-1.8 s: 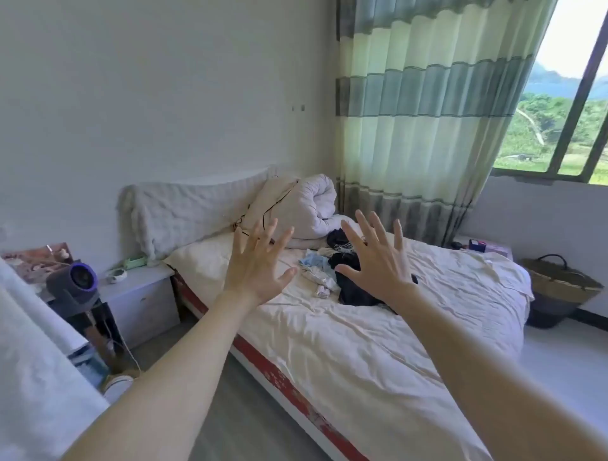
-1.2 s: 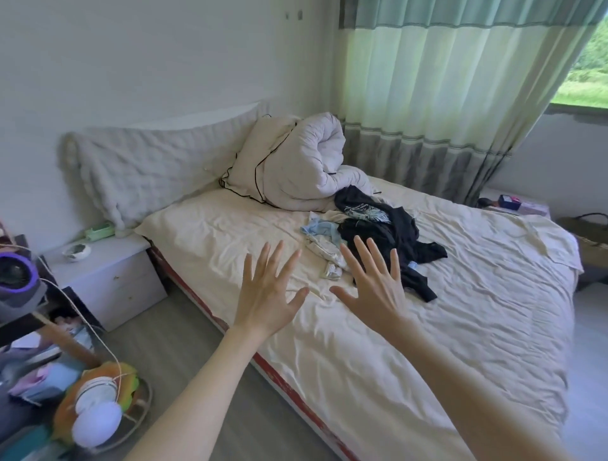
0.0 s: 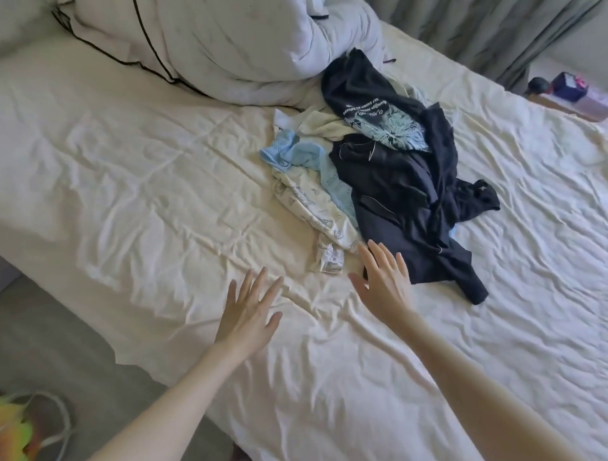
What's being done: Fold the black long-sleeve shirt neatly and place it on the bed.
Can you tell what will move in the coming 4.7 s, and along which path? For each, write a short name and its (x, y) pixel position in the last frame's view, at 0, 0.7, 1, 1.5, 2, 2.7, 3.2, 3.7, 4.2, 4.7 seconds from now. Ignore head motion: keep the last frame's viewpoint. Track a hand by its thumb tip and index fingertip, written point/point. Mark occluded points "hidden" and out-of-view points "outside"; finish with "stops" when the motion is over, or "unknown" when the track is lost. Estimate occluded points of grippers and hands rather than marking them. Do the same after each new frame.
black long-sleeve shirt with white piping: (399, 209) (395, 213) (396, 214) (388, 218) (400, 268) (343, 297) (342, 321) (346, 329) (356, 328) (355, 326)
left hand: (279, 307)/(281, 272) (306, 279)/(300, 242) (304, 275)/(300, 243) (313, 266)/(343, 237) (346, 257)/(352, 251) unknown
right hand: (351, 274)/(361, 244) (388, 165)/(397, 148) (382, 182)/(380, 183) (356, 266)/(348, 261) (415, 201)/(401, 206) (318, 93)/(316, 87) (404, 85)/(393, 92) (428, 138)/(419, 116) (457, 156)/(477, 188) (536, 148)/(544, 138)

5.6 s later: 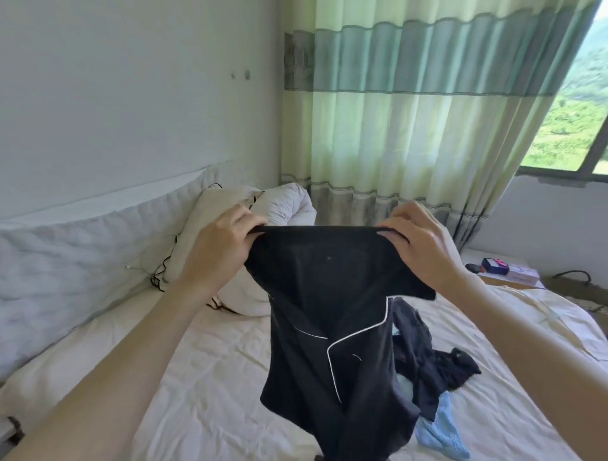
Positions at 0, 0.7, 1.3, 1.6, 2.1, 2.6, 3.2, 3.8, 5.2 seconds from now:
black long-sleeve shirt with white piping: (334, 347) (297, 450) outside outside (263, 448) outside outside outside (222, 437)
left hand: (258, 231)/(263, 225) (227, 344)/(229, 348) outside (182, 337)/(181, 347) (231, 339)/(220, 335) outside outside (183, 441)/(182, 448) (158, 394)/(160, 380)
right hand: (384, 224)/(382, 224) (364, 333)/(363, 342) (514, 417)/(541, 460) (377, 314)/(375, 320) (281, 326)/(287, 320) outside/(268, 454) (270, 442)/(272, 434) (240, 384)/(245, 382) (223, 359)/(226, 353)

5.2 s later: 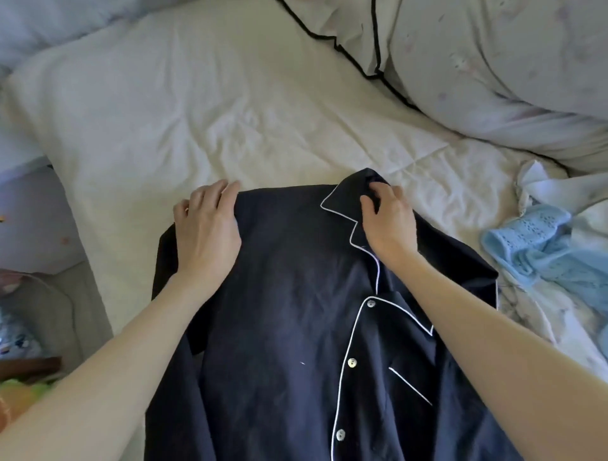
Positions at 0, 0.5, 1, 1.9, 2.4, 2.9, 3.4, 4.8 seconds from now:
black long-sleeve shirt with white piping: (328, 356) (329, 393) (334, 395) (337, 406) (370, 409) (389, 407) (361, 397) (365, 378)
left hand: (222, 212)/(230, 184) (453, 298)/(455, 286) (458, 279)/(471, 287) (476, 311)/(488, 320) (548, 308)/(585, 282) (599, 347)/outside (432, 229)/(430, 222) (382, 178)/(380, 172)
right hand: (366, 195)/(373, 182) (502, 343)/(506, 335) (498, 368)/(502, 371) (508, 436)/(505, 430) outside outside (513, 261)/(514, 234) (530, 227)/(520, 227)

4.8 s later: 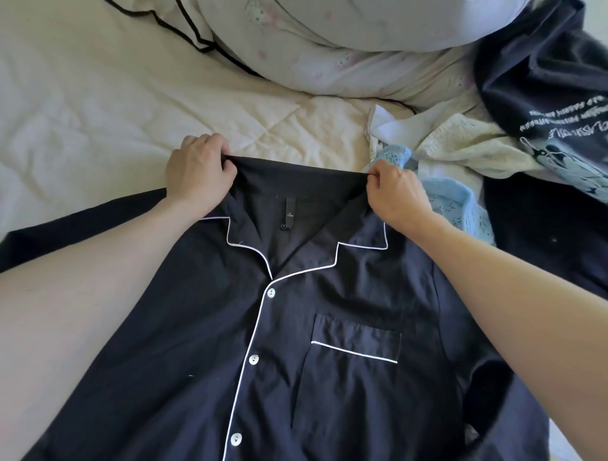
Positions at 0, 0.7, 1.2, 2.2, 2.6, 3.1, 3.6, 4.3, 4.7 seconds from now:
black long-sleeve shirt with white piping: (271, 366) (272, 365) (264, 366) (253, 404) (253, 404) (253, 414) (282, 443) outside (253, 413)
left hand: (222, 156)/(222, 150) (208, 154)/(210, 147) (232, 169)/(218, 150) outside outside outside outside outside outside
right hand: (375, 172)/(372, 174) (371, 193)/(378, 205) (353, 180)/(353, 176) outside outside outside outside outside outside

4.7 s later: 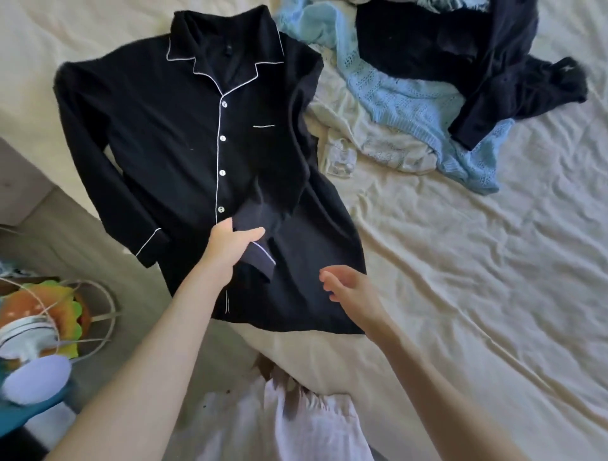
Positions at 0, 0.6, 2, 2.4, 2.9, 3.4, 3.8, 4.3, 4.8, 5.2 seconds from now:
black long-sleeve shirt with white piping: (223, 171) (228, 176) (233, 187) (234, 185) (232, 179) (237, 172) (241, 165) (237, 155) (229, 153) (224, 156)
left hand: (263, 231)/(258, 224) (195, 170)/(192, 156) (329, 56)/(329, 55) (320, 61)/(318, 61) (306, 54)/(305, 56) (248, 152)/(259, 156) (265, 154)/(269, 165) (237, 151)/(237, 165) (185, 152)/(187, 153) (166, 191)/(168, 190)
right hand: (324, 272)/(317, 272) (296, 208)/(313, 197) (354, 135)/(361, 129) (360, 133)/(352, 138) (355, 131)/(354, 142) (279, 180)/(277, 191) (299, 197)/(295, 196) (286, 179)/(280, 192) (251, 191)/(247, 198) (209, 209)/(209, 206)

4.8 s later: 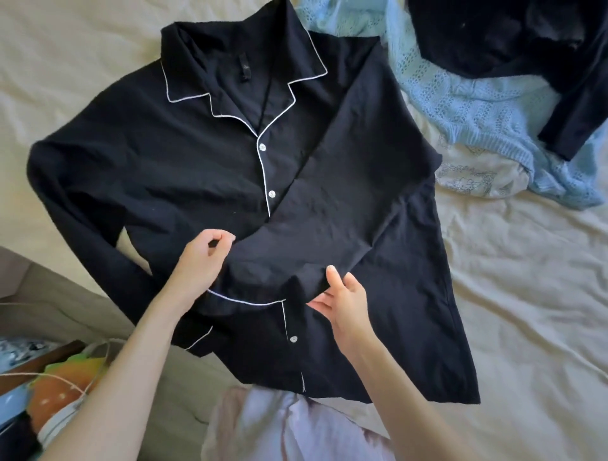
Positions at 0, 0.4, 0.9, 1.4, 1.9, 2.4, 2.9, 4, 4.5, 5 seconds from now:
black long-sleeve shirt with white piping: (280, 219) (274, 223) (272, 228) (271, 227) (267, 251) (302, 235) (299, 220) (288, 211) (261, 208) (261, 208)
left hand: (231, 235)/(235, 237) (216, 286)/(216, 281) (150, 307)/(118, 307) (176, 288)/(153, 293) (109, 322)/(113, 336) (365, 275)/(370, 257) (343, 324)/(335, 298) (172, 220)/(164, 216) (138, 252)/(132, 256) (133, 220)/(144, 224)
right hand: (324, 268)/(318, 276) (277, 300)/(276, 297) (286, 305)/(294, 304) (266, 304)/(262, 265) (264, 289)/(267, 265) (399, 267)/(364, 265) (431, 275)/(427, 281) (170, 110)/(184, 99) (140, 80)/(143, 83) (135, 108)/(151, 114)

